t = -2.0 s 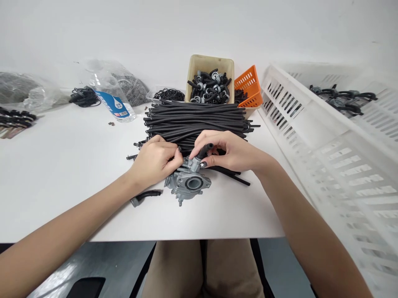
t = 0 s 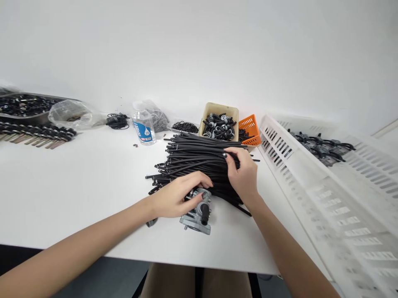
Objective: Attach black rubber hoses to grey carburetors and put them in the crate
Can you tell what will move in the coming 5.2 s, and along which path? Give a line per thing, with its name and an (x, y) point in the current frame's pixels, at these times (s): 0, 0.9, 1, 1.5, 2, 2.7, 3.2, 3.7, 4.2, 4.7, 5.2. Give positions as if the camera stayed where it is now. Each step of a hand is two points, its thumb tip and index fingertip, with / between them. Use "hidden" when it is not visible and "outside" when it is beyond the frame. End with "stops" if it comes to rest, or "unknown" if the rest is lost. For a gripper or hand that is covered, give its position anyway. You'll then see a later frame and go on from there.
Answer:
grey carburetor: (197, 212) (195, 214) (196, 214) (200, 212) (187, 163) (187, 165) stops
long black rubber hose: (215, 149) (321, 166) (322, 168) (294, 155) (268, 157) (257, 162) (252, 171) (272, 201) (261, 201) (235, 155) (235, 145)
black elbow tube with grey cap: (205, 212) (207, 211) (208, 212) (208, 198) (169, 138) stops
left hand: (202, 194)/(212, 189) (182, 251)/(212, 201) (178, 253)/(215, 198) (193, 244)/(205, 207) (192, 164)/(189, 148) (194, 165)/(189, 149) (195, 167)/(191, 151) (194, 165)/(188, 150) (193, 166)/(187, 147) (188, 171)/(190, 147) (166, 147)/(190, 147)
right hand: (230, 155)/(225, 152) (274, 143)/(259, 139) (278, 144)/(263, 137) (299, 147)/(276, 137) (266, 148)/(245, 158) (215, 160)/(213, 174) (207, 168)/(215, 186) (203, 170)/(212, 184) (200, 171)/(209, 183) (205, 168)/(215, 162) (207, 166)/(229, 142)

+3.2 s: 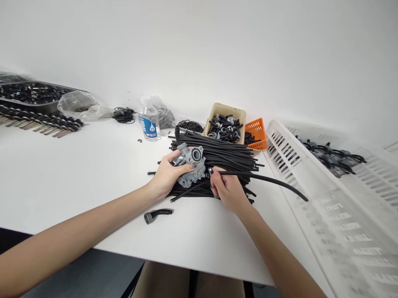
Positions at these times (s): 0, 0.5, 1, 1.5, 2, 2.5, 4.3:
grey carburetor: (191, 164) (190, 164) (188, 164) (191, 165) (190, 166) (190, 171) (184, 186)
long black rubber hose: (258, 176) (278, 210) (266, 208) (242, 158) (242, 147) (205, 148) (199, 186)
black elbow tube with grey cap: (178, 136) (175, 136) (175, 134) (174, 135) (175, 137) (186, 154) (189, 150)
left hand: (199, 167)/(196, 150) (198, 165)/(193, 149) (198, 166)/(192, 146) (193, 170)/(195, 146) (172, 144)/(195, 146) (182, 152)/(197, 155) (186, 158)/(189, 160)
right hand: (212, 169)/(218, 188) (207, 171)/(215, 185) (204, 171)/(212, 184) (210, 169)/(220, 163) (212, 167)/(236, 144) (206, 173)/(200, 156) (195, 187)/(206, 166)

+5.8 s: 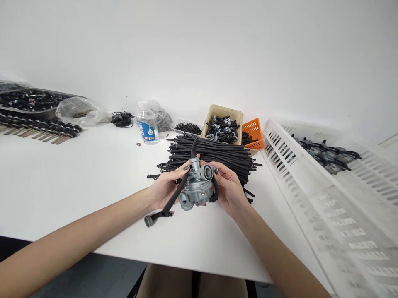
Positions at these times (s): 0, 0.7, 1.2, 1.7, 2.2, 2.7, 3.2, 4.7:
grey carburetor: (197, 186) (179, 160) (181, 163) (184, 166) (188, 168) (182, 175) (185, 196) (187, 210)
long black rubber hose: (215, 187) (195, 172) (197, 175) (201, 176) (207, 172) (188, 182) (181, 210) (177, 228)
black elbow tube with grey cap: (194, 151) (174, 133) (175, 137) (176, 142) (183, 142) (183, 139) (199, 161) (208, 178)
left hand: (192, 169)/(204, 156) (186, 160)/(169, 131) unknown
right hand: (211, 169)/(208, 165) (204, 177)/(202, 174) (211, 178)/(200, 178) (213, 176)/(207, 181) (200, 178)/(207, 152) (207, 170)/(205, 159) (211, 173)/(206, 159) (211, 181)/(204, 176)

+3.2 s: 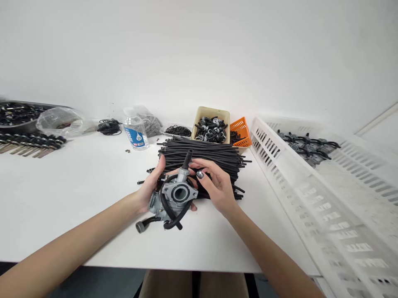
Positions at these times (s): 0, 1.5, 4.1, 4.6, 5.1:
grey carburetor: (173, 199) (174, 212) (330, 149) (327, 153) (327, 153)
long black rubber hose: (171, 214) (165, 231) hidden hidden hidden
black elbow tube with grey cap: (186, 163) (195, 179) hidden hidden hidden
left hand: (167, 154)/(196, 166) (175, 164)/(198, 189) unknown
right hand: (197, 174)/(191, 161) (196, 181)/(190, 178) (337, 160)/(330, 144) (331, 156)/(341, 144) (369, 151)/(371, 139)

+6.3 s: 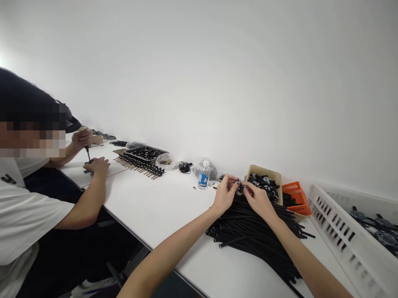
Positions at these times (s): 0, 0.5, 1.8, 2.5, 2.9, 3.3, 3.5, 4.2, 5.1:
black elbow tube with grey cap: (238, 187) (242, 194) (248, 203) (244, 203) (244, 204) (245, 205) (245, 206) stops
left hand: (238, 182)/(237, 181) (243, 190)/(244, 187) (251, 202)/(252, 197) (251, 205)/(252, 199) (247, 200)/(250, 196) (244, 201)/(250, 197) (244, 202)/(250, 199) stops
right hand: (243, 189)/(239, 187) (244, 194)/(237, 194) (251, 202)/(244, 199) (250, 204)/(244, 202) (248, 206)/(242, 198) (248, 204)/(242, 202) (249, 205)/(242, 204) stops

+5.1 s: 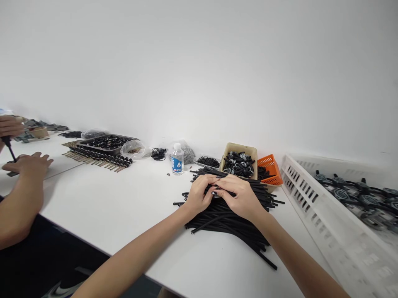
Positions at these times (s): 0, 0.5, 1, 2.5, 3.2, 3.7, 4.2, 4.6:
right hand: (217, 188)/(209, 189) (216, 190)/(208, 190) (214, 192)/(209, 191) (215, 194)/(209, 196) (217, 194)/(211, 198) (221, 195)/(211, 197) (220, 195)/(209, 195) (220, 196)/(209, 194)

